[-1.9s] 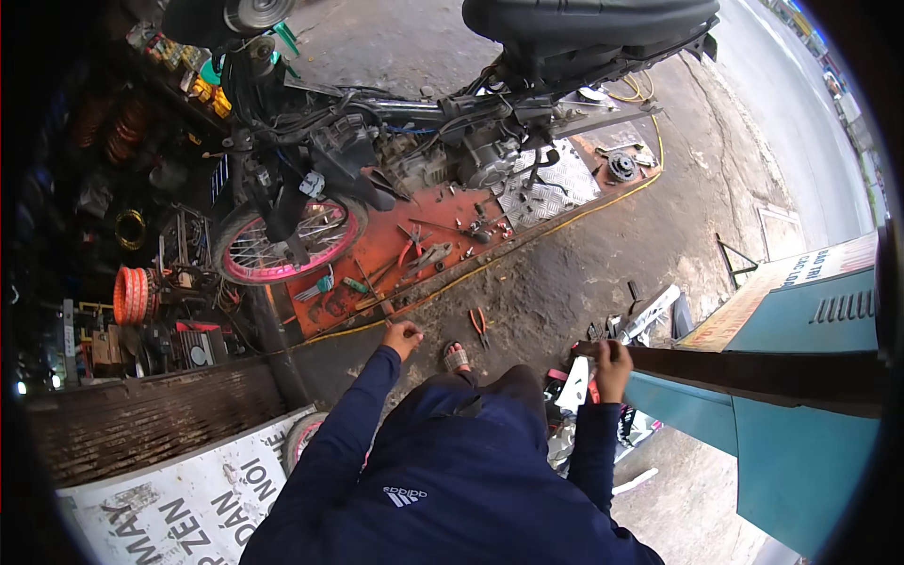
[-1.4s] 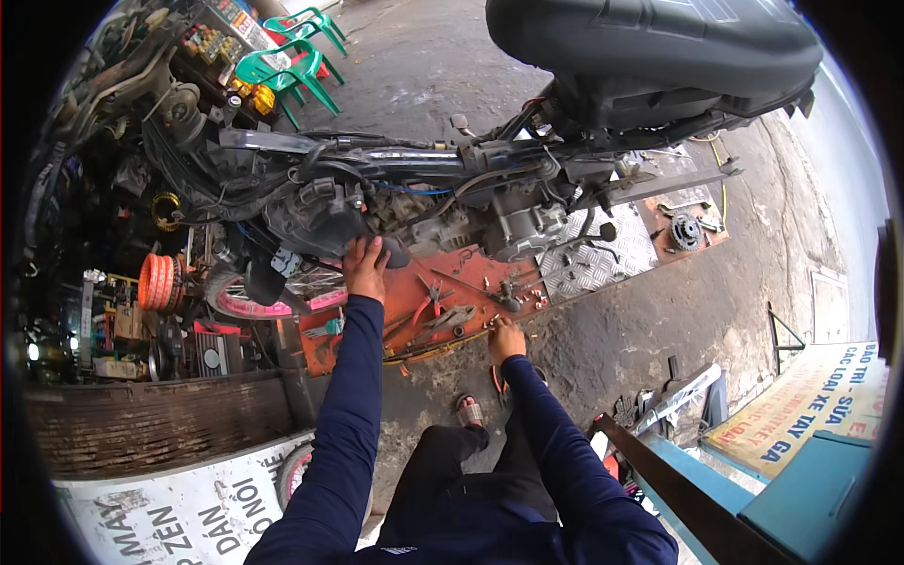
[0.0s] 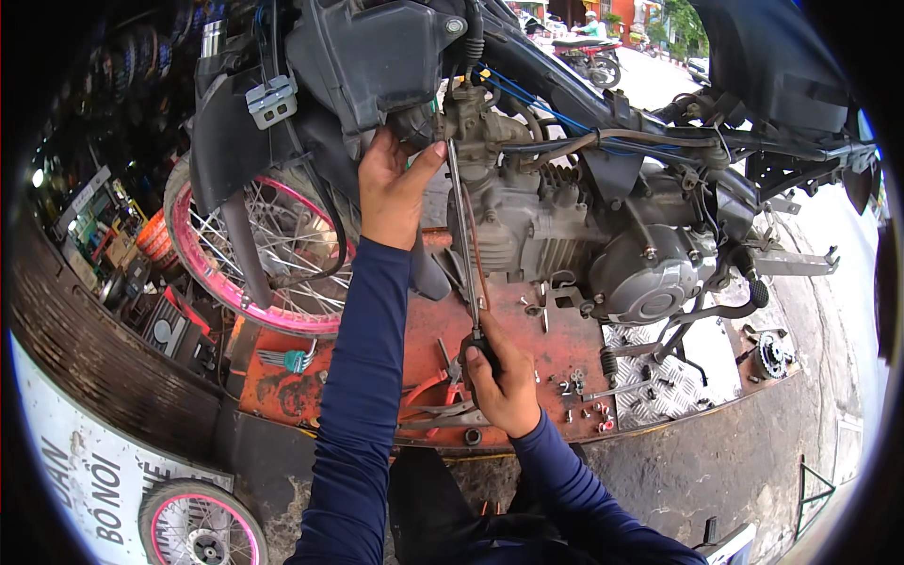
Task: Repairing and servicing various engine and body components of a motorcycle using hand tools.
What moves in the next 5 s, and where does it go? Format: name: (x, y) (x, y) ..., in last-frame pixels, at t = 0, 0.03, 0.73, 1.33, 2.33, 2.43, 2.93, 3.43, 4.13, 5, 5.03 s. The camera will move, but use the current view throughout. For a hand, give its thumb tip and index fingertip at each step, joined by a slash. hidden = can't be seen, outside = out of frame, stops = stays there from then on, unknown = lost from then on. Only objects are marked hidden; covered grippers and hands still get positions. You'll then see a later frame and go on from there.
long screwdriver with black handle: (468, 275) (468, 276) (464, 270) (454, 279) (453, 275) (453, 273) (456, 275) (455, 269) (446, 271) (446, 260) (446, 261)
right hand: (477, 352)/(482, 315) (478, 351)/(482, 313) (474, 342)/(463, 313) (463, 315)/(451, 313) (456, 288)/(459, 302) (456, 284)/(461, 300) (457, 283)/(460, 297) (459, 282)/(459, 292) (443, 272)/(441, 284) (443, 270)/(447, 278) (445, 267)/(446, 275)

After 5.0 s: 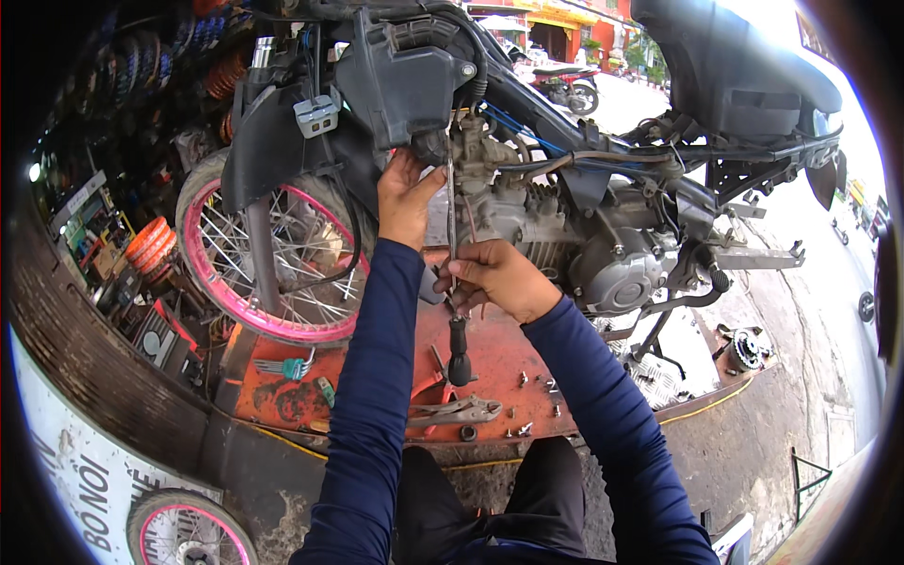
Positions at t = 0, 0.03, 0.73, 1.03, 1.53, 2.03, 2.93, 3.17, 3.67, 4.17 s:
long screwdriver with black handle: (453, 257) (454, 257) (464, 264) (457, 271) (457, 276) (488, 365) (509, 353) stops
black T-handle socket wrench: hidden hidden hidden hidden hidden (380, 397) (394, 347) (432, 324) (615, 222) (549, 197)
left hand: (446, 170)/(433, 142) (447, 170)/(433, 142) (448, 168)/(434, 140) (446, 168)/(432, 139) (444, 166)/(431, 137) (397, 371)/(400, 365) (358, 379)/(355, 370) (434, 361)/(430, 349) (500, 113)/(516, 102) (466, 122)/(485, 121)
right hand: (447, 269)/(449, 278) (449, 266)/(448, 275) (454, 258)/(458, 270) (453, 252)/(451, 262) (450, 250)/(452, 255) (491, 377)/(484, 370) (463, 390)/(457, 379) (429, 423)/(427, 359) (680, 343)/(676, 294) (668, 364)/(601, 270)

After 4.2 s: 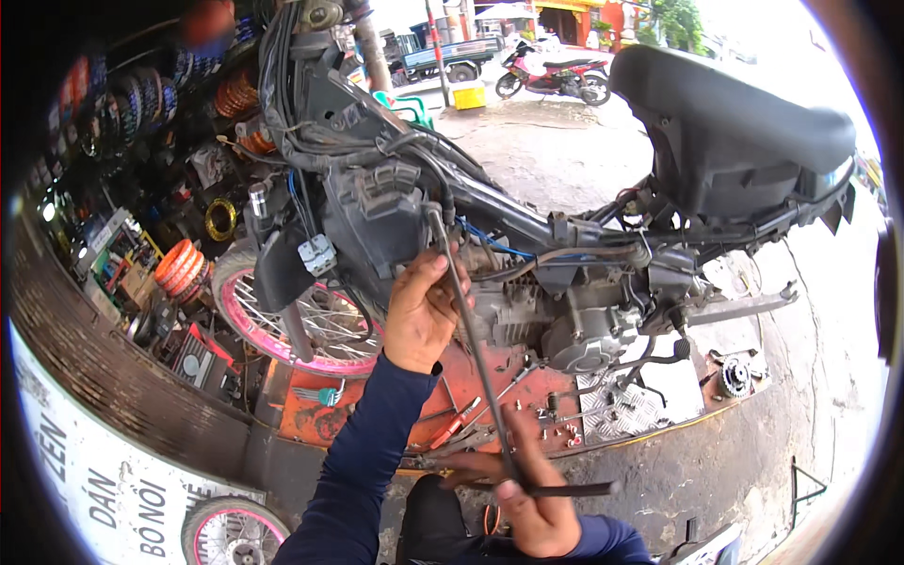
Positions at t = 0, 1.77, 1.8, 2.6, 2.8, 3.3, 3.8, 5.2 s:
black T-handle socket wrench: (480, 360) (444, 359) (442, 357) (443, 363) (440, 358) (436, 355) (438, 360) (464, 390)
left hand: (438, 259)/(456, 247) (445, 369)/(458, 370) (443, 368)/(459, 370) (448, 343)/(458, 335) (443, 344)/(456, 337) (438, 339)/(451, 333) (438, 326)/(457, 319) (425, 256)/(441, 262)
right hand: (507, 487)/(504, 414) (430, 488)/(445, 445) (429, 481)/(437, 447) (439, 425)/(433, 435) (445, 418)/(434, 430) (436, 424)/(416, 431) (443, 423)/(432, 429) (482, 450)/(478, 453)

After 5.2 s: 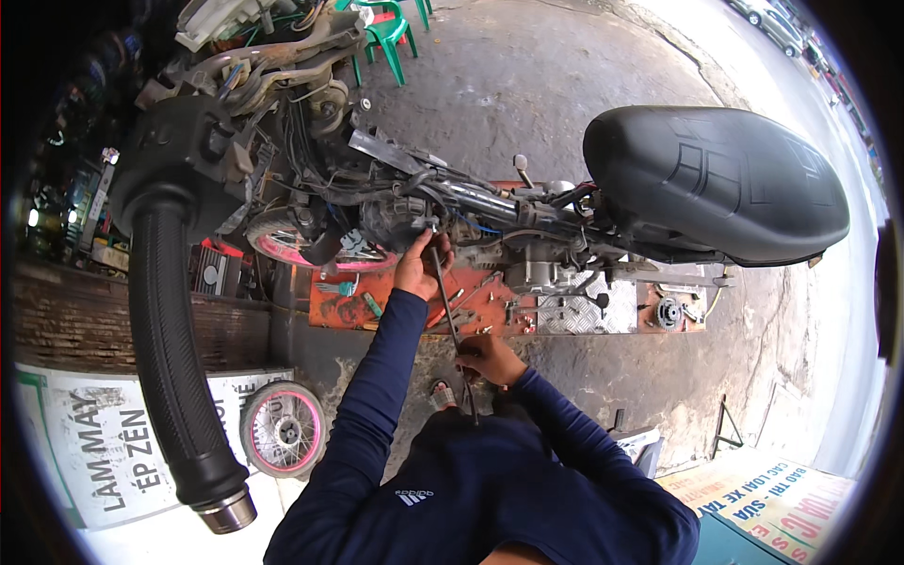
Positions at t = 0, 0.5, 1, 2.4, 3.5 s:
black T-handle socket wrench: (451, 322) (495, 365) (510, 387) (309, 402) (274, 345)
left hand: (426, 231)/(437, 235) (461, 315)/(458, 314) (468, 312)/(465, 312) (303, 395)/(306, 389) (272, 342)/(275, 339)
right hand: (459, 358)/(458, 357) (503, 398)/(503, 398) (516, 413)/(518, 411) (430, 337)/(435, 342) (461, 357)/(466, 360)

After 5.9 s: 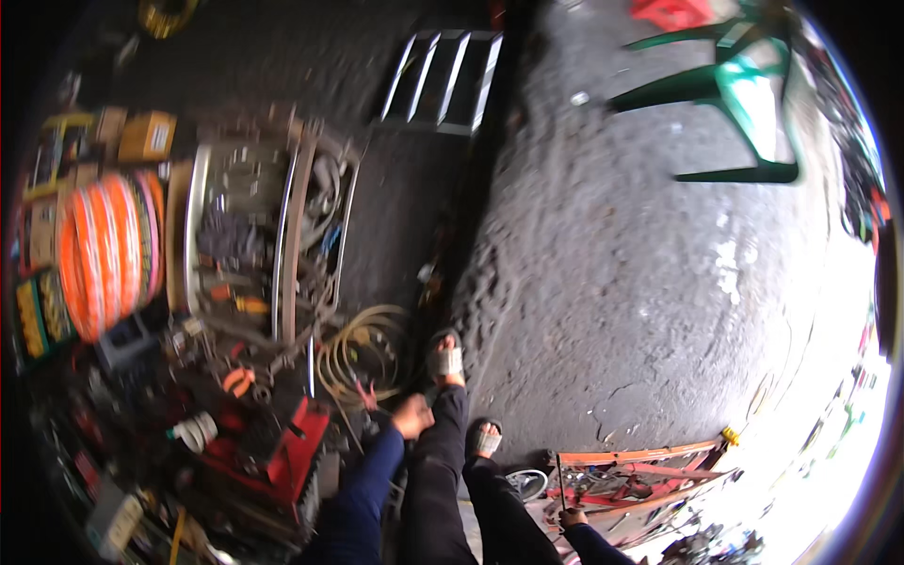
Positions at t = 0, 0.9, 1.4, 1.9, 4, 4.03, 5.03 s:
black T-handle socket wrench: (562, 487) (712, 462) (758, 464) (713, 547) outside stops
left hand: (416, 418)/(411, 413) (715, 455)/(702, 458) (757, 467)/(750, 466) (725, 537)/(718, 537) outside outside outside
right hand: (549, 512)/(548, 515) (710, 475)/(702, 474) unknown

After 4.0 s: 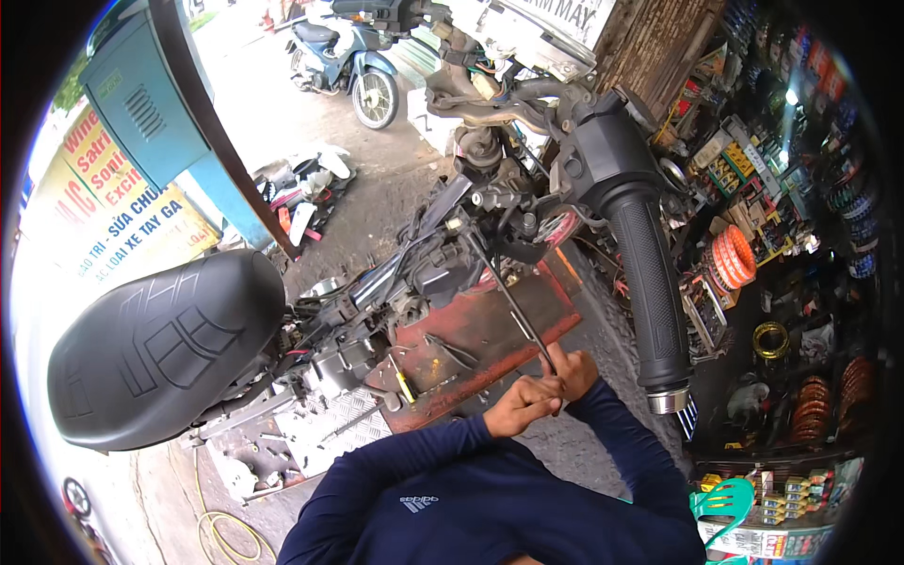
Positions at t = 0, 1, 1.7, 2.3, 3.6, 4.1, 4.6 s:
black T-handle socket wrench: (514, 305) (509, 307) (517, 309) (514, 310) (508, 319) (490, 333) (489, 325)
left hand: (557, 404)/(542, 418) (531, 319)/(539, 332) (537, 295)/(530, 321) (522, 285)/(519, 312) (501, 275)/(507, 291) (470, 255)/(452, 230) (462, 250)/(440, 235)
right hand: (545, 365)/(552, 353) (557, 404)/(551, 402) (533, 416)/(529, 414) (565, 394)/(558, 398) (530, 341)/(525, 340) (509, 352)/(496, 358) (508, 343)/(498, 350)

